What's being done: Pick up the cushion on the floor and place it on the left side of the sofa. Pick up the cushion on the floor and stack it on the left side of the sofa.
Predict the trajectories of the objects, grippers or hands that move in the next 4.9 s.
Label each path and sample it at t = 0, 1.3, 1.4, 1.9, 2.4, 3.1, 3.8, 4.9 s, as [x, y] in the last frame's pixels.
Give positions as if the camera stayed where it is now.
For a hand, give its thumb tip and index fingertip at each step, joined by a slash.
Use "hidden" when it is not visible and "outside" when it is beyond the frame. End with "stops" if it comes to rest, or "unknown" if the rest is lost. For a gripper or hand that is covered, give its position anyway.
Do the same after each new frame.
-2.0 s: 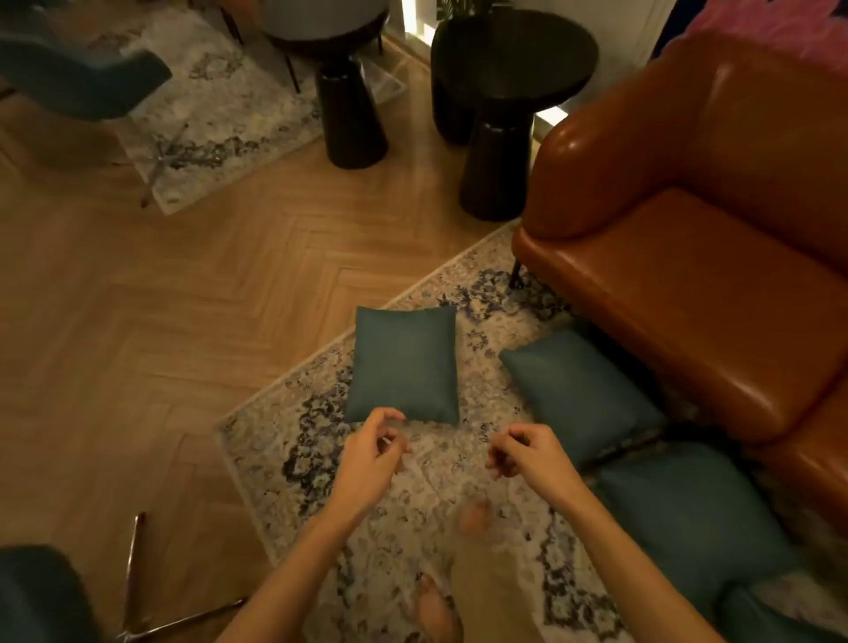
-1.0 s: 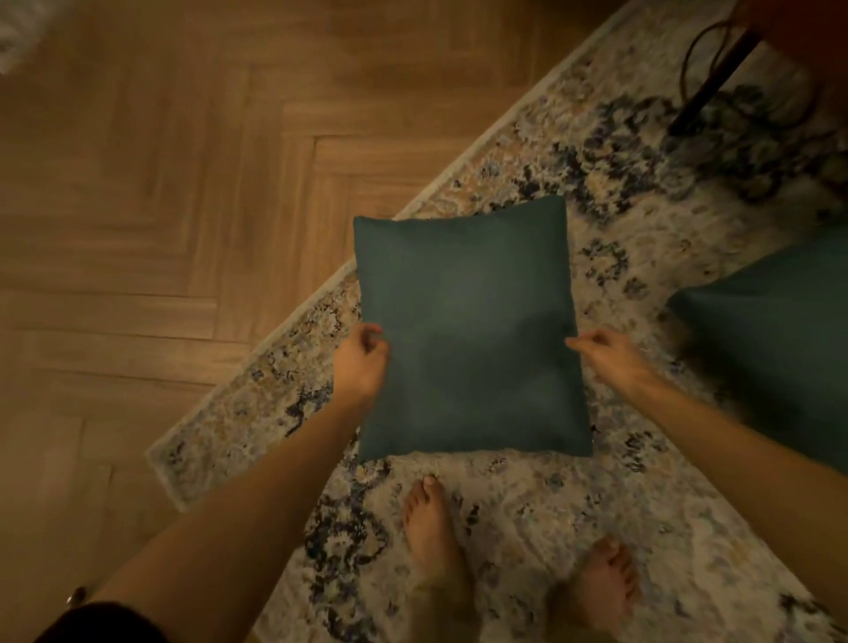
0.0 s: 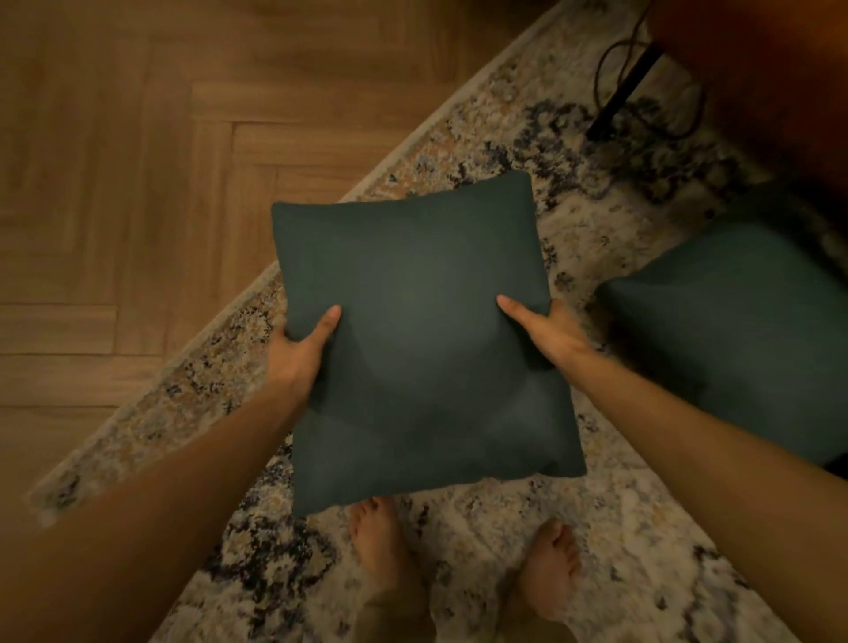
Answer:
teal square cushion: [424, 345] hidden hidden hidden outside outside outside outside

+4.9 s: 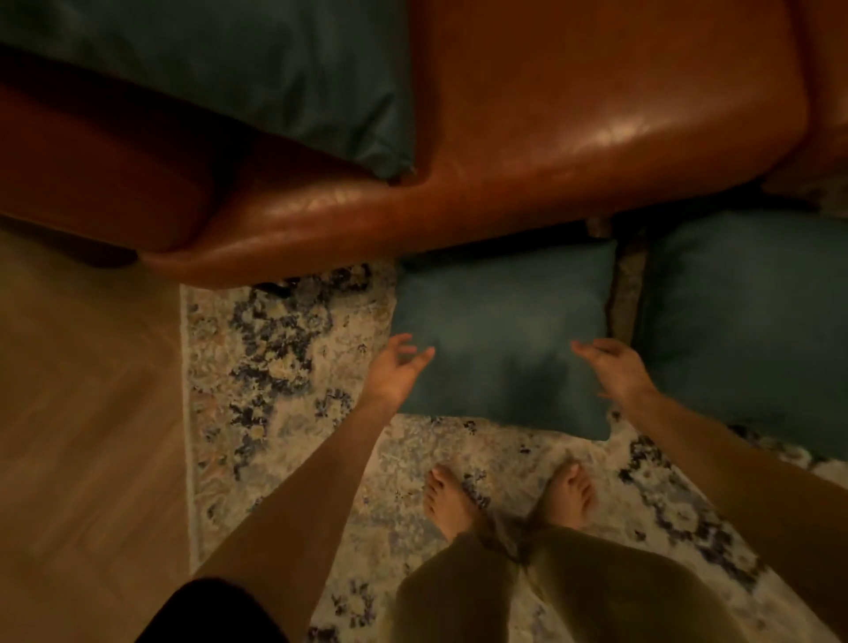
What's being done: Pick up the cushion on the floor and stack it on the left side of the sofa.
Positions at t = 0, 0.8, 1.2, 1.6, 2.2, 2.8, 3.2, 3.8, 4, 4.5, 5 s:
teal square cushion: [504, 338] [499, 349] [514, 415] [579, 444] outside outside outside outside outside outside outside
left hand: [432, 352]/[415, 342] [438, 320]/[412, 321] [430, 398]/[398, 399] [391, 425]/[379, 433] unknown
right hand: [568, 344]/[583, 346] [568, 318]/[600, 325] [611, 367]/[651, 363] [817, 367]/[845, 350] unknown

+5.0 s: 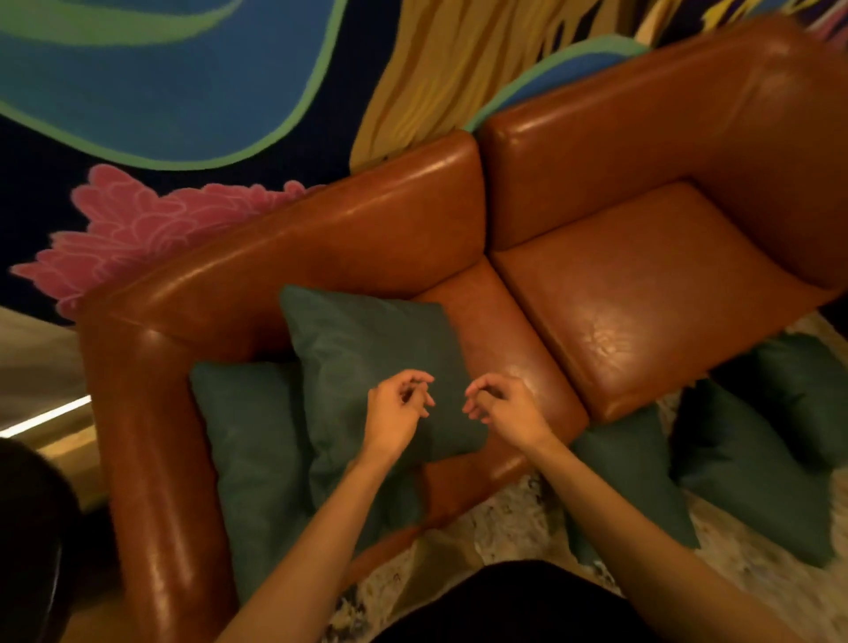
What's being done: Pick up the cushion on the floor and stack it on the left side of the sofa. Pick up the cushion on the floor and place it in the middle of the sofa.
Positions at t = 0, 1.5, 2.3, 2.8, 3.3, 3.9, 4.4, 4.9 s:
teal square cushion: [633, 484] [633, 484] [633, 484] [625, 484] [636, 507] [681, 586] [752, 602] outside
left hand: [419, 387]/[432, 383] [776, 580]/[802, 582] [659, 586]/[668, 577] [598, 494]/[576, 494] [614, 505]/[585, 507] [661, 589]/[639, 588] [770, 619]/[749, 626] outside
right hand: [480, 400]/[470, 399] outside [757, 535]/[758, 541] [674, 486]/[675, 485] [679, 503]/[682, 497] [729, 566]/[728, 559] [778, 560]/[763, 542] outside

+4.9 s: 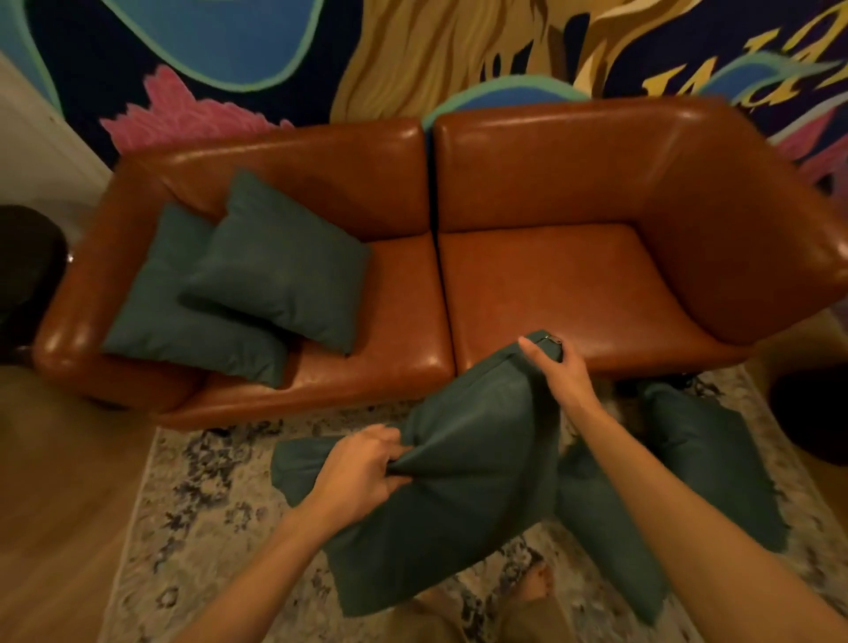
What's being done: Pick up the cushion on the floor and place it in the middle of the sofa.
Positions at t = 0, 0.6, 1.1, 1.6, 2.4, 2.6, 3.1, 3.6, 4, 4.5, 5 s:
teal square cushion: [444, 471] [439, 388] [449, 324] [442, 296] [425, 259] [423, 249] [395, 270] [407, 291] [390, 262] stops
left hand: [411, 481]/[405, 472] [374, 390]/[375, 359] [410, 278]/[410, 257] [437, 228]/[442, 215] [304, 179]/[292, 185] [331, 170]/[330, 183] [400, 138]/[389, 152] [413, 186]/[407, 170] [424, 206]/[429, 206] [497, 262]/[492, 264] [644, 401]/[642, 409]
right hand: [520, 341]/[543, 337] [529, 300]/[549, 286] [554, 213]/[553, 222] [492, 201]/[494, 182] [451, 171]/[461, 178] [456, 150]/[466, 172] [472, 224]/[475, 230] [433, 222]/[434, 227] [450, 220]/[445, 213] [510, 271]/[511, 292] [671, 428]/[671, 460]

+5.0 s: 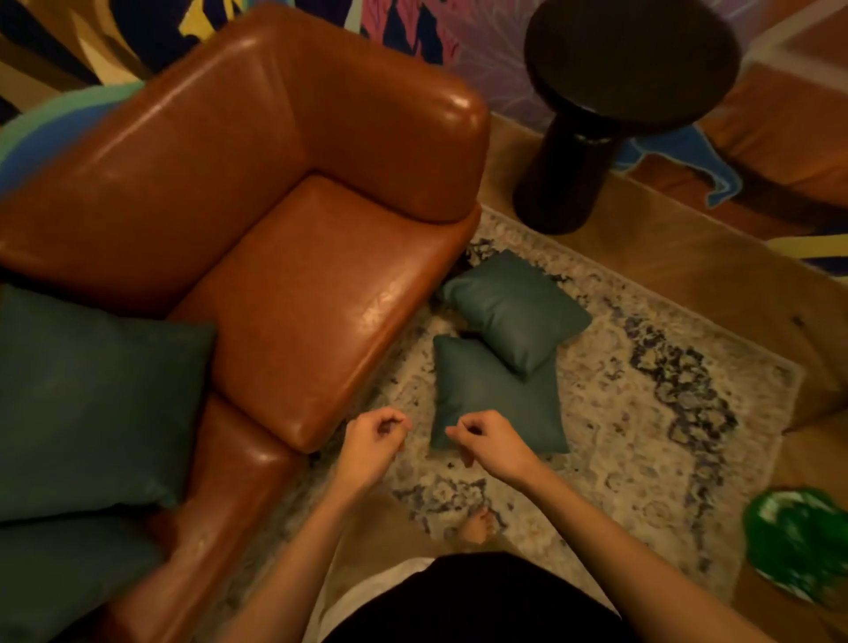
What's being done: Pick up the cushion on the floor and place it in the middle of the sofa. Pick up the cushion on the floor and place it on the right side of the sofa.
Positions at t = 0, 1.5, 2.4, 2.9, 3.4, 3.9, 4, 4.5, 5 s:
teal square cushion: [517, 309] [517, 309] [524, 293] [581, 298] [556, 285] [575, 312] [577, 324] [489, 423] [352, 435]
left hand: [410, 422]/[412, 435] [520, 308]/[524, 303] [535, 311]/[522, 324] [593, 303]/[565, 319] [502, 318]/[513, 321] [503, 343]/[514, 339] [512, 363]/[517, 359] [399, 516]/[403, 494] [141, 518]/[165, 492]
right hand: [445, 426]/[464, 459] [586, 244]/[587, 247] [583, 290]/[582, 290] [584, 245]/[590, 262] [589, 187]/[587, 214] [636, 193]/[615, 214] [634, 205]/[614, 223] [544, 292]/[528, 311] [410, 298]/[412, 311]

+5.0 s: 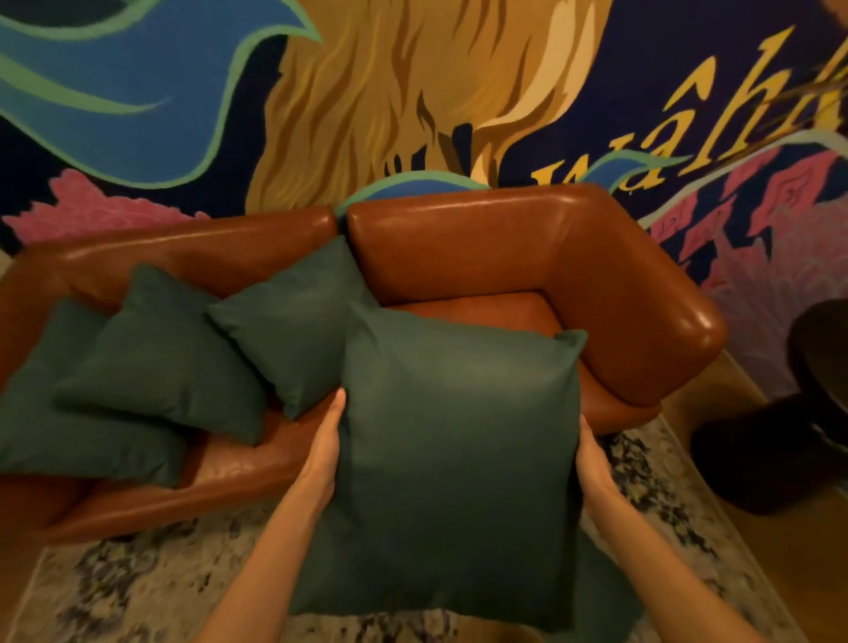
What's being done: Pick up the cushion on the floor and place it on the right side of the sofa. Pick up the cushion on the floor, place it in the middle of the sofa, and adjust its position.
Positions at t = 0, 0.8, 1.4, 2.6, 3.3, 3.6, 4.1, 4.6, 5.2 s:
teal square cushion: [457, 467] [521, 317] [557, 289] [557, 291] [557, 291] [557, 291] [557, 291] [557, 291] hidden
left hand: [346, 390]/[356, 391] [476, 237]/[469, 259] [523, 236]/[526, 243] [563, 291]/[574, 284] [515, 389]/[530, 392] [492, 421]/[506, 432] [554, 486]/[563, 494] [593, 579]/[606, 582] [551, 598]/[555, 600]
right hand: [577, 411]/[565, 426] [614, 269]/[599, 299] [606, 287]/[603, 288] [624, 322]/[617, 316] [583, 436]/[572, 432] [575, 472]/[565, 469] [658, 546]/[648, 544] [699, 601]/[700, 605] [642, 633]/[641, 637]

